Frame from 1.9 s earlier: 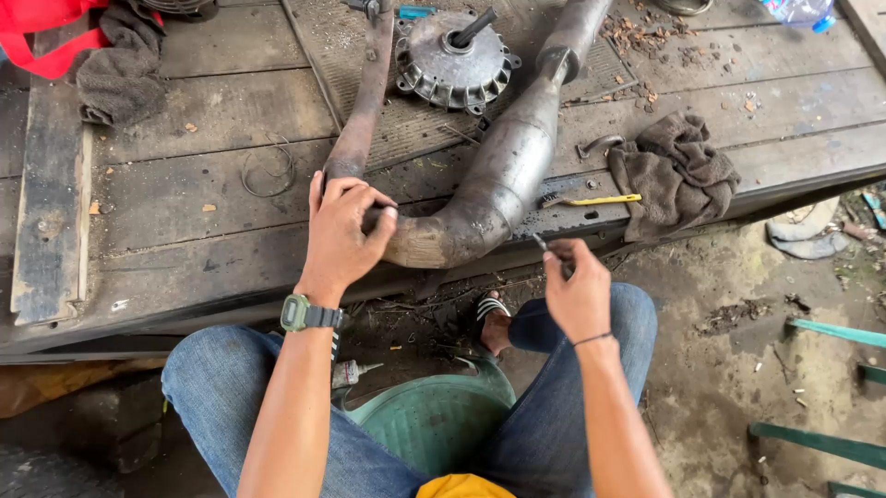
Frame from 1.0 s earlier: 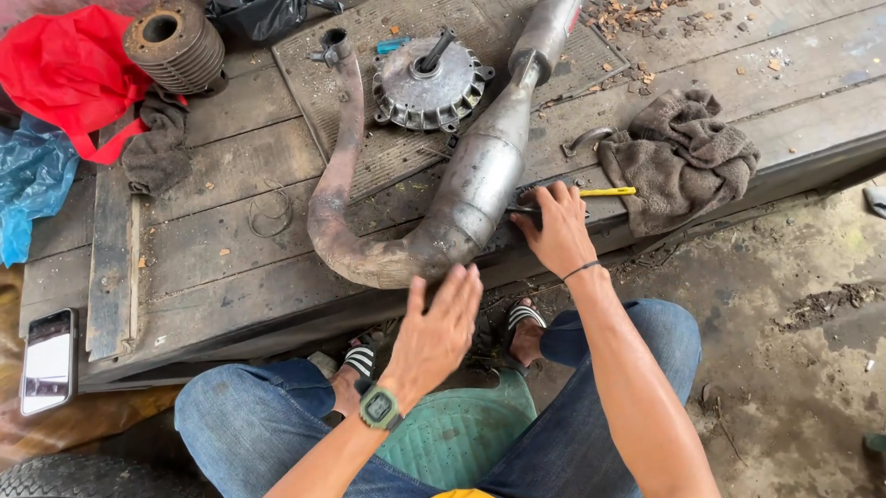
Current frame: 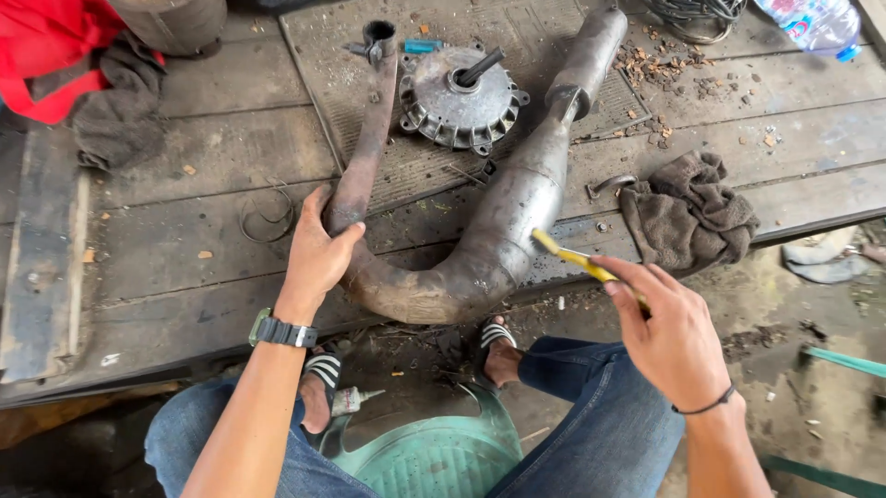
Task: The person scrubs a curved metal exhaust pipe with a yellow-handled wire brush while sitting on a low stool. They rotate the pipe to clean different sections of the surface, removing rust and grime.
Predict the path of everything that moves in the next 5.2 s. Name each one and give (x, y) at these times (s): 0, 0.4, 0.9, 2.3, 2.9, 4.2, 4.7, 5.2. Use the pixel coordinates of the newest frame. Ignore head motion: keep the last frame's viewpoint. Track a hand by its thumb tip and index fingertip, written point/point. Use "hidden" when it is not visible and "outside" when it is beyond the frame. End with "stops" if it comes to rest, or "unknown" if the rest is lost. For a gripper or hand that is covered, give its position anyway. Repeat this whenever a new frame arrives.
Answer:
curved metal exhaust pipe: (487, 260) (493, 258) (472, 252) (474, 234) (472, 222) (474, 227) (483, 225) (494, 217)
yellow-handled wire brush: (579, 260) (510, 295) (523, 307) (476, 269) (476, 273) (456, 291) (473, 294) (451, 243)
left hand: (360, 221)/(323, 186) (359, 224)/(334, 183) (345, 197)/(320, 139) (405, 210)/(377, 151) (405, 218)/(364, 132) (375, 227)/(373, 147) (399, 226)/(400, 170) (411, 233)/(404, 170)
right hand: (613, 286)/(596, 258) (562, 340)/(528, 302) (556, 353)/(534, 308) (506, 319)/(500, 278) (510, 320)/(503, 280) (492, 332)/(477, 296) (511, 342)/(500, 301) (493, 287)/(475, 249)

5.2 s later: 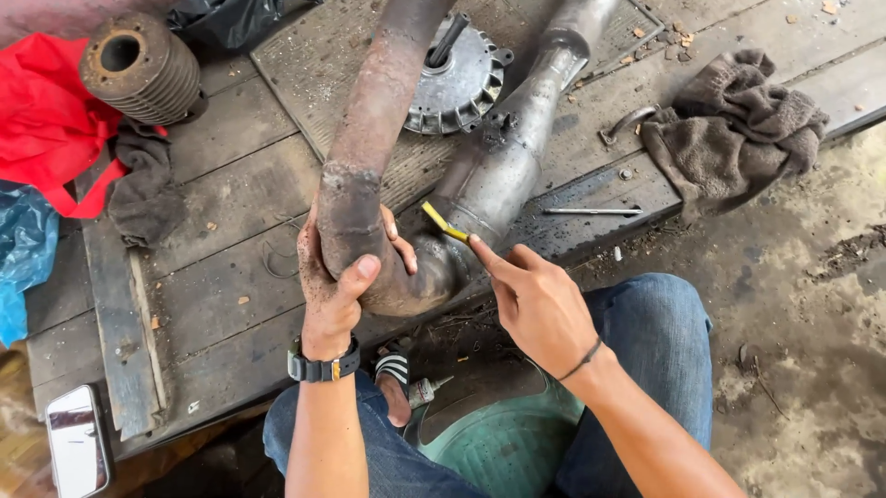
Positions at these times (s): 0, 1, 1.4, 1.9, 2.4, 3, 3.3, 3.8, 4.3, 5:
curved metal exhaust pipe: (468, 210) (467, 204) (473, 209) (479, 203) (490, 198) (494, 199) (501, 206) (494, 206) (490, 215) (488, 195)
yellow-handled wire brush: (455, 234) (462, 223) (463, 229) (468, 220) (479, 225) (473, 225) (471, 234) (461, 242) (474, 204) hidden
left hand: (375, 254)/(361, 188) (410, 277)/(366, 165) (424, 282)/(377, 165) (442, 293)/(397, 173) (451, 296)/(405, 175) (448, 296)/(398, 180) stops
right hand: (500, 274)/(472, 239) (538, 242)/(495, 235) (530, 245)/(479, 228) (526, 245)/(479, 214) (549, 253)/(498, 232) (537, 234)/(555, 263) (532, 252)/(513, 257) (509, 262)/(492, 264) (517, 223)/(492, 205) (483, 218)/(494, 239)

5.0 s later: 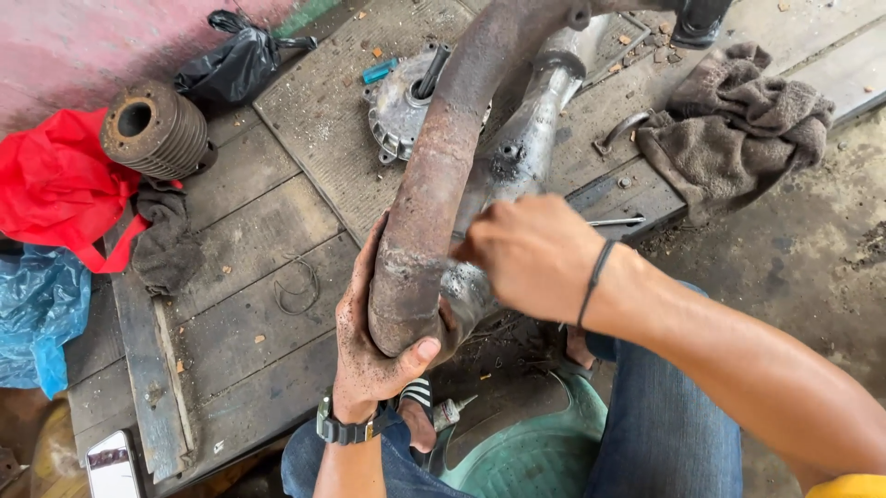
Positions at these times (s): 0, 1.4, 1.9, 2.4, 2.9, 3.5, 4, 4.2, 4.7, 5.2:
curved metal exhaust pipe: (468, 228) (475, 245) (470, 253) (460, 260) (463, 256) (459, 250) (454, 264) (443, 269) (457, 249) (445, 254)
yellow-handled wire brush: hidden (490, 269) (458, 286) (473, 313) (444, 274) (480, 308) (461, 284) (487, 317) (468, 256) (489, 317)
left hand: (433, 336)/(378, 222) (390, 326)/(353, 215) (387, 325)/(349, 222) (373, 317)/(358, 240) (380, 316)/(343, 222) (339, 292)/(341, 238) (350, 295)/(332, 236) (350, 290)/(356, 255) (350, 278)/(339, 233) (328, 272)/(334, 242)
right hand: (473, 246)/(487, 264) (538, 311)/(509, 282) (502, 319)/(474, 291) (524, 356)/(488, 314) (496, 313)/(461, 278) (513, 348)/(493, 315) (495, 325)/(473, 295) (521, 356)/(503, 320) (509, 298)/(485, 268) (519, 354)/(498, 322)

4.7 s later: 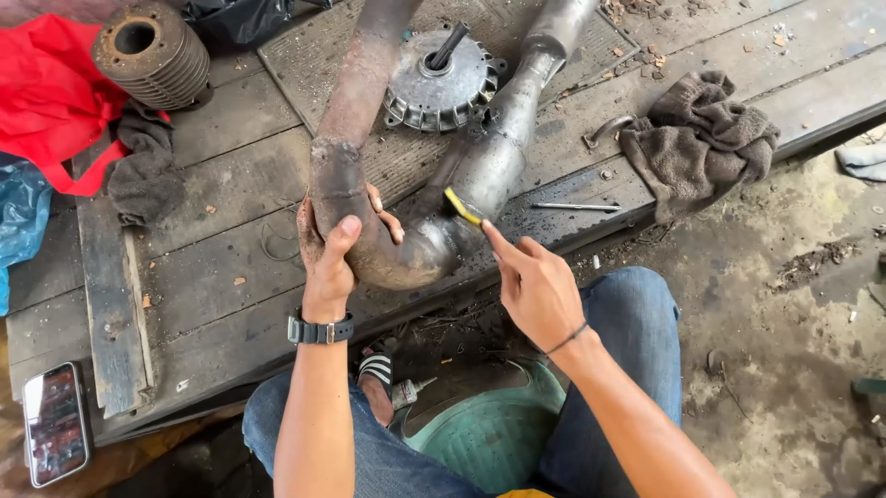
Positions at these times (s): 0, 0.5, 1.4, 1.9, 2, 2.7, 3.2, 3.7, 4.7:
curved metal exhaust pipe: (464, 205) (451, 210) (453, 231) (459, 231) (460, 230) (470, 234) stops
yellow-handled wire brush: (471, 216) (470, 283) (439, 351) (457, 338) (465, 336) (464, 351) (464, 340) (478, 330) (520, 270)
left hand: (359, 219)/(354, 174) (337, 211)/(345, 185) (329, 243)/(344, 225) (322, 241)/(352, 234) (320, 243)/(347, 236) (344, 249)/(357, 245) (355, 252)/(358, 234) (334, 249)/(347, 240) (350, 240)/(345, 230)
right hand: (504, 259)/(485, 228) (507, 311)/(492, 279) (488, 355)/(470, 318) (490, 333)/(479, 300) (491, 337)/(480, 305) (498, 351)/(479, 314) (505, 337)/(483, 299) (502, 330)/(494, 301) (547, 271)/(531, 246)

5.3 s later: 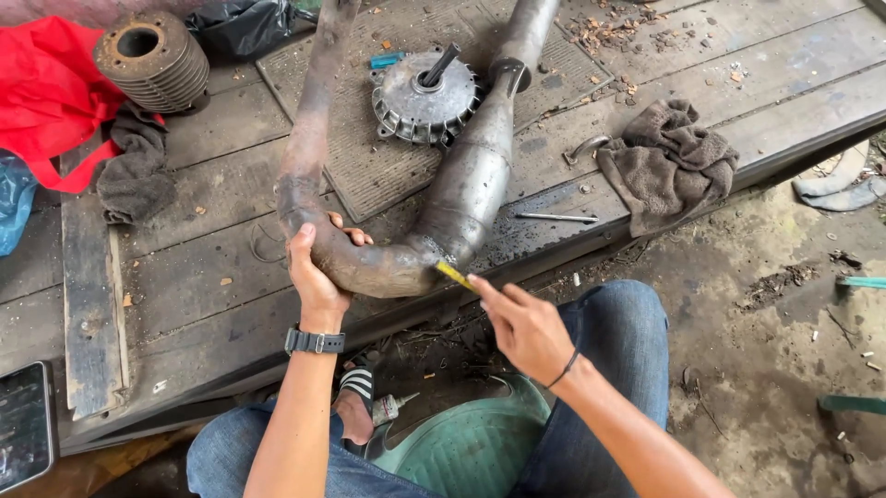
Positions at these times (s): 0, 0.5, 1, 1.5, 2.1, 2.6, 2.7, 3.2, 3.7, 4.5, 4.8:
curved metal exhaust pipe: (451, 224) (454, 222) (460, 222) (440, 244) (451, 233) (452, 229) (420, 275) (459, 235) (460, 221) (449, 229) (447, 227)
yellow-handled wire brush: (460, 278) (588, 189) (603, 195) stops
brown cloth rag: (669, 163) (669, 163) (668, 151) (483, 202) (450, 189) (497, 159) (484, 223) (490, 154) (517, 124) (514, 214) (433, 317)
left hand: (317, 228)/(327, 223) (302, 216)/(334, 215) (336, 220)/(348, 214) (380, 234)/(352, 178) (388, 239)/(349, 171) (356, 239)/(347, 202) (357, 241)/(351, 206) (352, 243)/(350, 216) (337, 230)/(353, 223) (292, 229)/(326, 226) (286, 220)/(319, 219)
right hand: (486, 307)/(469, 286) (593, 206)/(589, 187) (698, 149)/(712, 169) (520, 199)/(531, 174) (477, 183)/(460, 185) (496, 208)/(476, 189) (475, 295)/(479, 276) (488, 186)/(494, 149) (534, 116)/(513, 100) (503, 196)/(497, 177) (437, 347)/(421, 324)

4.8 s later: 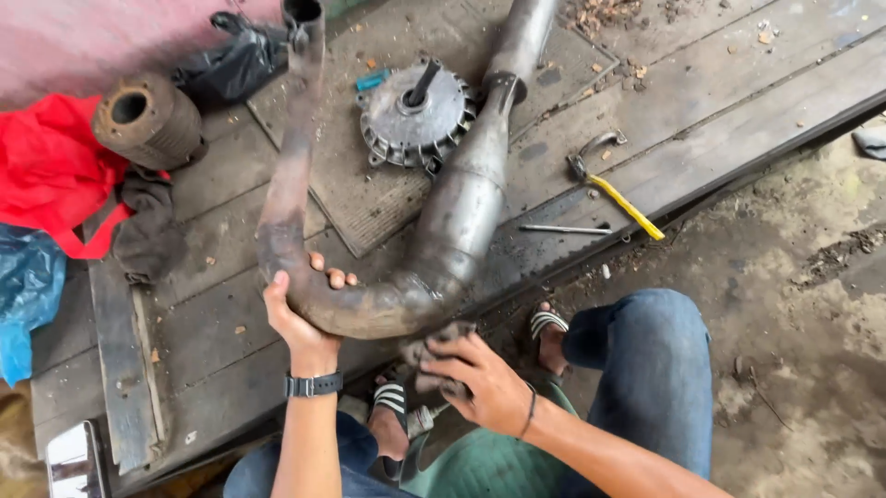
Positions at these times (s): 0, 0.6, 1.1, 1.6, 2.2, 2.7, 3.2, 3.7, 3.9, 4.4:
yellow-handled wire brush: (619, 199) (619, 199) (619, 199) (600, 184) (604, 185) (492, 281) (449, 319) (457, 309) stops
brown cloth rag: (436, 353) (493, 311) (705, 139) stops
left hand: (276, 274)/(313, 264) (286, 275)/(317, 270) (282, 276)/(311, 268) (324, 270)/(283, 269) (335, 272)/(283, 261) (417, 329)/(382, 278) (423, 330)/(385, 282) stops
right hand: (442, 385)/(421, 366) (503, 341)/(486, 319) (609, 207)/(622, 166) (594, 211)/(602, 192) (612, 202)/(620, 194) (505, 302)/(496, 284) (465, 349)/(460, 323) (473, 344)/(468, 316) (473, 339)/(470, 309) (473, 343)/(466, 316)

